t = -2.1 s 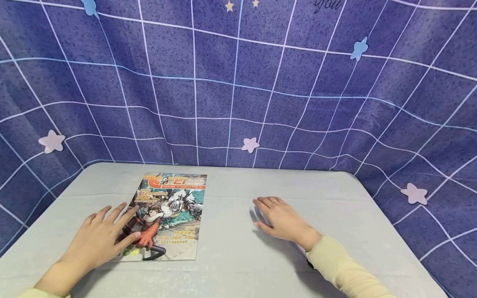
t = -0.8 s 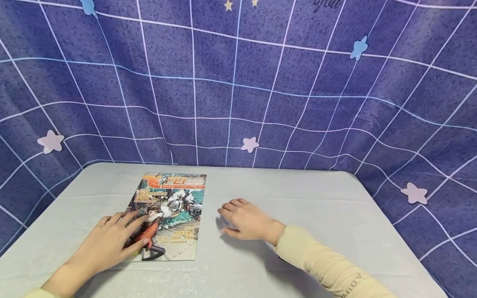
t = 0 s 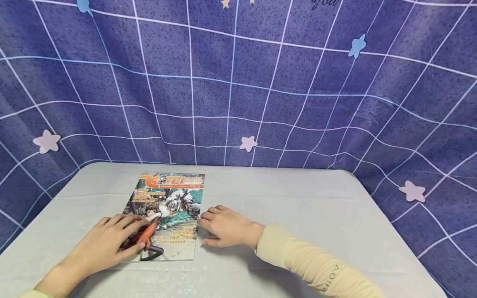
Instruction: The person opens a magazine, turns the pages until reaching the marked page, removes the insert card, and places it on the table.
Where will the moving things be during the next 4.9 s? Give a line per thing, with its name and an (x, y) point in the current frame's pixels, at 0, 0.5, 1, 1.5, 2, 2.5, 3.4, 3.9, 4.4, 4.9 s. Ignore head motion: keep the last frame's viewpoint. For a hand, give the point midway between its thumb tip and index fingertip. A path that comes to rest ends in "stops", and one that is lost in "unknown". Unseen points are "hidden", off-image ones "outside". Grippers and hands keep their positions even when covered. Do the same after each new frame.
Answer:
left hand: (142, 233) (143, 237) (142, 242) (140, 245) stops
right hand: (195, 233) (187, 242) (184, 246) (183, 250) (183, 250) (185, 252) (185, 253) (184, 252) (183, 249) (181, 243)

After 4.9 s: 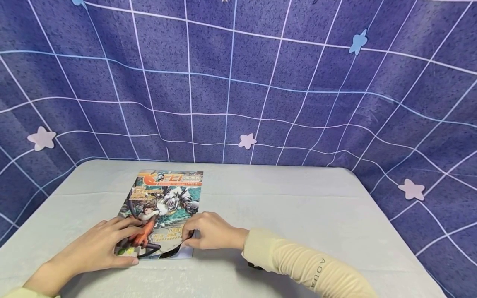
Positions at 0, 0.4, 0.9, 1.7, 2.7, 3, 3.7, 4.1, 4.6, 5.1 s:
illustrated magazine: (160, 211) (159, 212) (159, 212) (159, 211) (157, 212) (157, 212) (150, 211) (146, 211) (141, 209) (138, 209)
left hand: (137, 246) (132, 242) (129, 239) (121, 227) (109, 215) (110, 217) (105, 216) (102, 216) (96, 220) (96, 217)
right hand: (179, 242) (176, 235) (177, 231) (177, 231) (182, 247) (182, 250) stops

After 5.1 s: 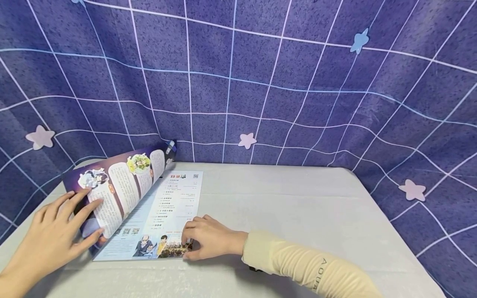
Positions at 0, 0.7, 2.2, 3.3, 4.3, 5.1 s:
illustrated magazine: (137, 209) (131, 209) (119, 213) stops
left hand: (94, 217) (97, 221) (104, 233) (106, 236) (117, 249) (120, 250)

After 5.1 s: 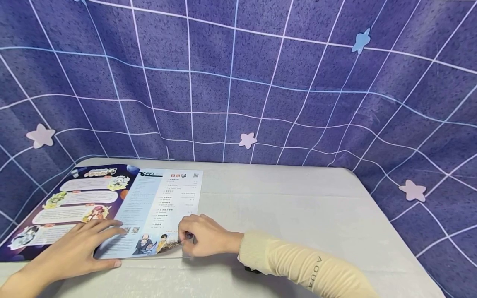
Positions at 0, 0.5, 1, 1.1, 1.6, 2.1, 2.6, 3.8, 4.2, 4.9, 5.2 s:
left hand: (120, 249) (120, 248) (119, 245) (118, 244) (116, 239) (113, 228) (108, 220) (111, 223) stops
right hand: (181, 242) (177, 234) (177, 232) (177, 230) (178, 219) (178, 220) (179, 230) (177, 242) (176, 246) (176, 251) (176, 251)

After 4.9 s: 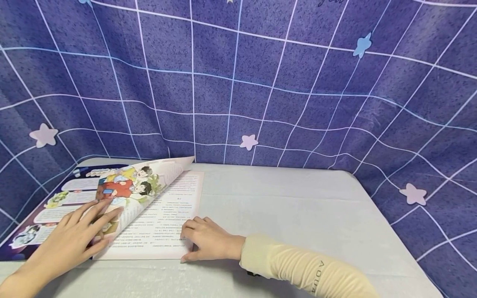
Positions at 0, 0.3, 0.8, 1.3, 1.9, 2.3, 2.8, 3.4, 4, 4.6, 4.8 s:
left hand: (115, 224) (114, 225) (115, 227) (116, 227) (108, 229) (107, 234) (111, 239) (114, 243) stops
right hand: (177, 251) (177, 251) (177, 251) (177, 251) (178, 251) (179, 250) (179, 250) (177, 243) (174, 237) (171, 230) (170, 228)

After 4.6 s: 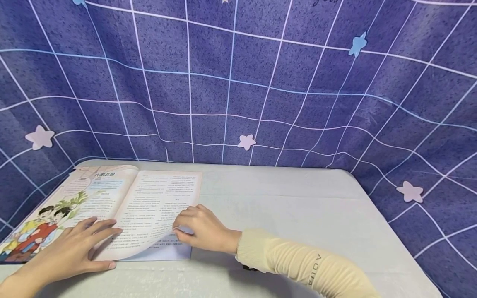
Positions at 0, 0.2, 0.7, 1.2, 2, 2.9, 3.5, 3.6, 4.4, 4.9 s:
left hand: (113, 247) (114, 247) (111, 246) (109, 242) (108, 231) (106, 224) (105, 227) (105, 227) (107, 231) (109, 229)
right hand: (169, 231) (168, 229) (168, 227) (170, 222) (172, 214) (172, 232) (173, 238) (173, 238) (172, 251) (172, 254)

